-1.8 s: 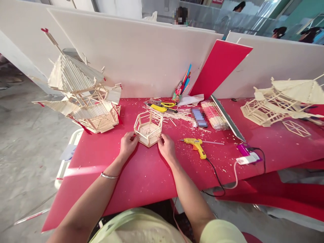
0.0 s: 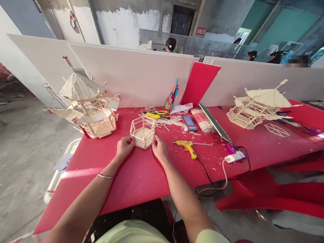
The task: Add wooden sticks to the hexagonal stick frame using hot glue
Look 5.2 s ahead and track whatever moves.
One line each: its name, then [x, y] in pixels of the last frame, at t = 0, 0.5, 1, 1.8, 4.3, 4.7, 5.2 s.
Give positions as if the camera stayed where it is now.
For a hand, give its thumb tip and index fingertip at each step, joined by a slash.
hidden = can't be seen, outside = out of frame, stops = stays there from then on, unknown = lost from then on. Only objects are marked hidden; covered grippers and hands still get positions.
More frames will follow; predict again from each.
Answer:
left hand: [135, 140]/[135, 141] [135, 139]/[135, 140] [135, 140]/[135, 141] [133, 139]/[135, 139] [89, 127]/[91, 130] stops
right hand: [153, 141]/[154, 135] [154, 141]/[153, 136] [153, 140]/[153, 139] [152, 140]/[152, 139] [109, 130]/[108, 132] [112, 129]/[110, 129] [121, 128]/[121, 124]

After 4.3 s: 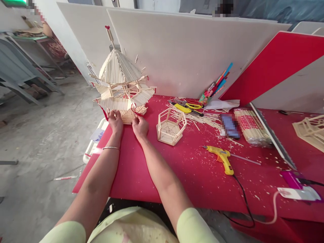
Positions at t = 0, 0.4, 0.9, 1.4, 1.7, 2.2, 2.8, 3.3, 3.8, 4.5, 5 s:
left hand: [118, 111]/[119, 114] [119, 111]/[119, 112] [119, 111]/[118, 112] [121, 111]/[113, 108] [121, 112]/[112, 109] [122, 113]/[112, 107] [124, 120]/[113, 113] [125, 121]/[121, 116] [130, 117]/[134, 113] [143, 138]/[141, 142] [157, 146]/[157, 140]
right hand: [135, 118]/[134, 119] [138, 116]/[136, 116] [147, 117]/[147, 112] [154, 116]/[148, 113] [150, 114]/[145, 114] [146, 112]/[140, 116] [135, 113]/[133, 115] [133, 113]/[131, 115] [136, 116]/[134, 116] [144, 150]/[141, 145] [175, 147]/[175, 146]

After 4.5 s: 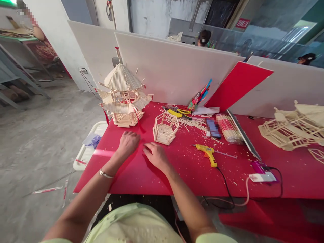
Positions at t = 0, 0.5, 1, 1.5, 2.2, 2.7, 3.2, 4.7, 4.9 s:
yellow hot glue gun: [208, 153] [208, 153] [208, 153] [208, 153] [208, 153] [208, 153] [208, 153] [229, 150] [233, 154]
left hand: [142, 139]/[140, 142] [155, 145]/[154, 140] [159, 138]/[159, 141] [160, 136]/[161, 136] [155, 131]/[153, 135] [154, 130]/[154, 134] [156, 131]/[156, 134] [156, 158]/[153, 151] [166, 184]/[165, 161]
right hand: [144, 149]/[141, 144] [170, 145]/[170, 145] [171, 139]/[170, 139] [171, 139]/[170, 139] [181, 130]/[179, 128] [174, 121]/[173, 122] [174, 120]/[173, 118] [227, 162]/[230, 159] [232, 166]/[235, 164]

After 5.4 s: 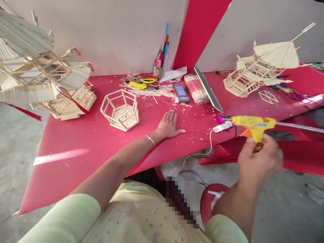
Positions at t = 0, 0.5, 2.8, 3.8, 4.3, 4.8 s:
yellow hot glue gun: [254, 126] [263, 125] [178, 116] stops
left hand: [186, 130]/[176, 113] [178, 130]/[167, 114] [180, 155]/[200, 164] [113, 121]/[114, 120] [104, 119]/[106, 113] [111, 120]/[111, 118]
right hand: [247, 140]/[261, 134] [260, 138]/[276, 129] [182, 163]/[181, 153] [133, 116]/[133, 117] [137, 118]/[134, 118] [133, 118]/[132, 118]

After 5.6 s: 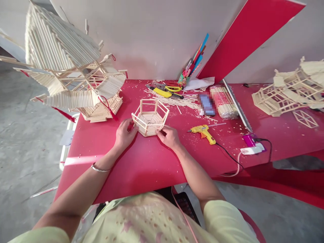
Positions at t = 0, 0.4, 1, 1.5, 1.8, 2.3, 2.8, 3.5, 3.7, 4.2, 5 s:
thin wooden stick: hidden hidden hidden hidden hidden [172, 107] [154, 129] [151, 131] [149, 130] stops
left hand: [137, 127]/[135, 123] [142, 134]/[142, 128] [142, 131]/[144, 131] [142, 132]/[144, 132] [149, 142]/[153, 134] [140, 137]/[143, 133] [142, 137]/[142, 134] [142, 132]/[143, 130] [143, 131]/[145, 130] [143, 132]/[135, 129] [141, 132]/[134, 133]
right hand: [157, 131]/[156, 130] [177, 118]/[173, 115] [171, 103]/[172, 104] [172, 104]/[172, 104] [171, 105]/[170, 105] [177, 105]/[176, 104] [169, 135]/[165, 131] [160, 137]/[160, 135] [152, 133]/[149, 133] [151, 127]/[149, 133] [151, 129]/[149, 136]

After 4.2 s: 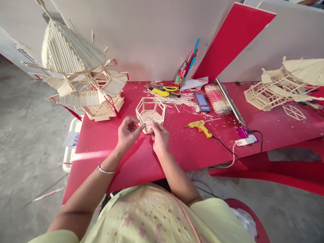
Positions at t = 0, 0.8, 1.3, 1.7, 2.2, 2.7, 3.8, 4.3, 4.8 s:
thin wooden stick: [149, 124] [148, 123] [171, 110] [168, 108] stops
thin wooden stick: hidden hidden hidden hidden [155, 124] [149, 123] [183, 109] [184, 110] [185, 111]
left hand: [145, 126]/[138, 124] [144, 125]/[137, 127] [138, 120]/[136, 121] [135, 120]/[133, 121] [140, 125]/[140, 124] [140, 125]/[140, 125] [140, 128]/[141, 127] [138, 126]/[138, 125] [138, 126]/[138, 125]
right hand: [152, 120]/[150, 127] [152, 122]/[150, 129] [175, 106]/[176, 112] [178, 111]/[179, 108] [153, 125]/[153, 127] [151, 120]/[152, 125] [182, 113]/[182, 114] [177, 101]/[176, 101] [179, 98]/[178, 99]

